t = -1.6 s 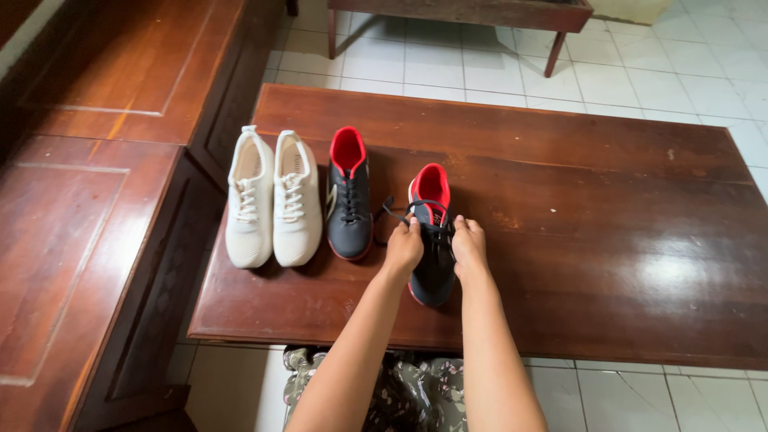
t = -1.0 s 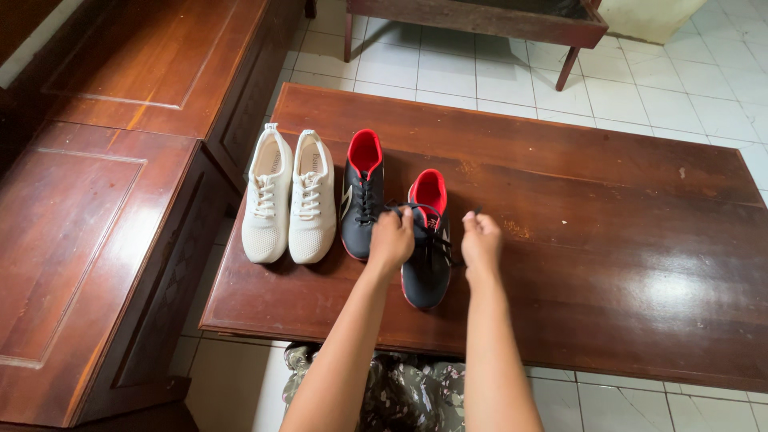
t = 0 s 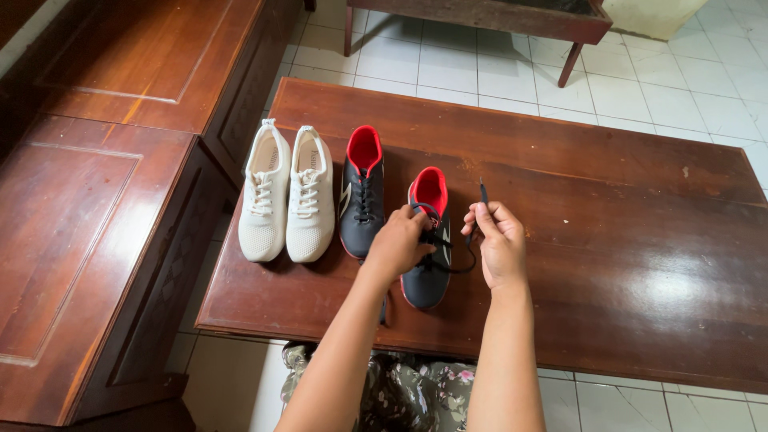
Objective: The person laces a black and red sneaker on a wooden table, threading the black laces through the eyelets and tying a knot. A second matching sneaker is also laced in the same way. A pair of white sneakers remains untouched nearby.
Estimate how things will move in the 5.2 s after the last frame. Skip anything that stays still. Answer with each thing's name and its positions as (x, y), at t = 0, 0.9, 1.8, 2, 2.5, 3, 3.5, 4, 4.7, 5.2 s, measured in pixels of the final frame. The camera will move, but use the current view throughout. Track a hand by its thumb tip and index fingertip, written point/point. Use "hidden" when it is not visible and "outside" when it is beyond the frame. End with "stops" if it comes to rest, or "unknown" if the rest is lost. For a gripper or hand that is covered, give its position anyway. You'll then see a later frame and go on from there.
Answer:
black and red sneaker: (428, 236) (428, 236) (427, 232) (425, 230) (424, 226) (425, 228) (426, 220) stops
black shoelace: (444, 259) (391, 274) (360, 270) (353, 270) stops
left hand: (431, 251)/(427, 227) (398, 233)/(390, 227) (425, 271)/(422, 264) (422, 274)/(418, 268) (415, 250)/(417, 252) (418, 255)/(416, 247) (416, 242)/(415, 238) (419, 246)/(423, 242) stops
right hand: (481, 207)/(471, 212) (455, 224)/(446, 219) (453, 250)/(456, 250) (449, 254)/(449, 252) (450, 259)/(448, 254) (453, 261)/(447, 259) (447, 256)/(442, 252) (442, 247)/(441, 248) (438, 252)/(438, 252) (437, 255)/(440, 250)

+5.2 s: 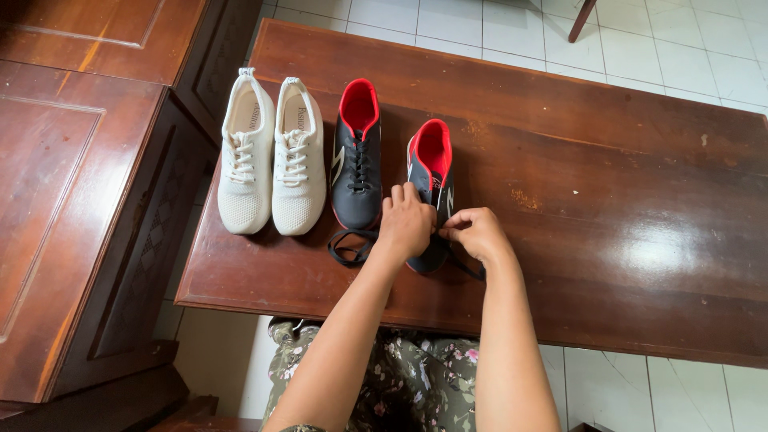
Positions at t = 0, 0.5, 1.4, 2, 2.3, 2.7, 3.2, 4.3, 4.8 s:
black shoelace: (353, 248) (354, 248) (348, 250) (385, 250) (381, 247) (387, 256) (348, 253) (379, 244) (388, 258)
left hand: (426, 229)/(428, 226) (426, 230)/(431, 226) (409, 223)/(419, 209) (366, 183)/(377, 174) (339, 166)/(346, 157) (419, 211)/(414, 199) (422, 221)/(419, 213) (350, 161)/(343, 160) (426, 219)/(418, 201)
right hand: (441, 234)/(445, 229) (447, 232)/(448, 230) (444, 209)/(454, 215) stops

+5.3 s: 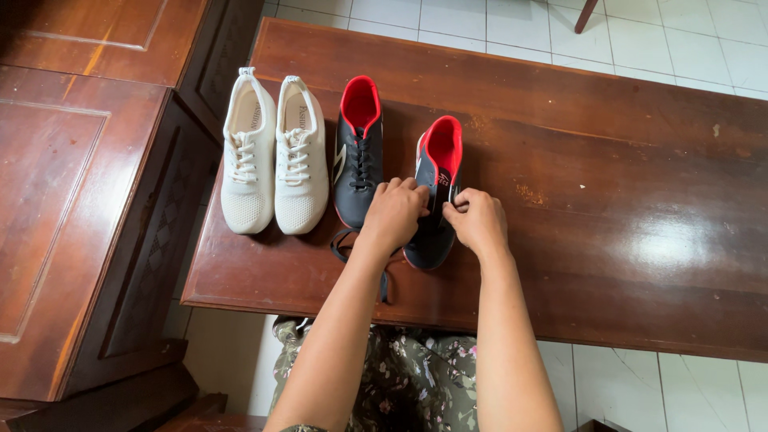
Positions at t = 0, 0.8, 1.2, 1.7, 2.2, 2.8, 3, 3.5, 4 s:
black shoelace: (347, 250) (396, 271) (395, 267) (373, 231) (335, 225) (331, 220) (332, 221) (330, 220) (327, 216)
left hand: (422, 212)/(419, 206) (427, 221)/(414, 204) (422, 230)/(427, 222) (377, 172)/(386, 169) (261, 125)/(265, 126) (429, 224)/(424, 213) (441, 213)/(426, 203) (429, 202)/(416, 197) (419, 187)/(404, 189)
right hand: (445, 206)/(456, 209) (441, 204)/(455, 206) (442, 205)/(457, 203) (435, 202)/(445, 199) (415, 214)/(421, 202) (432, 203)/(433, 199) (434, 201)/(435, 199) (439, 204)/(441, 175) (438, 204)/(441, 175)

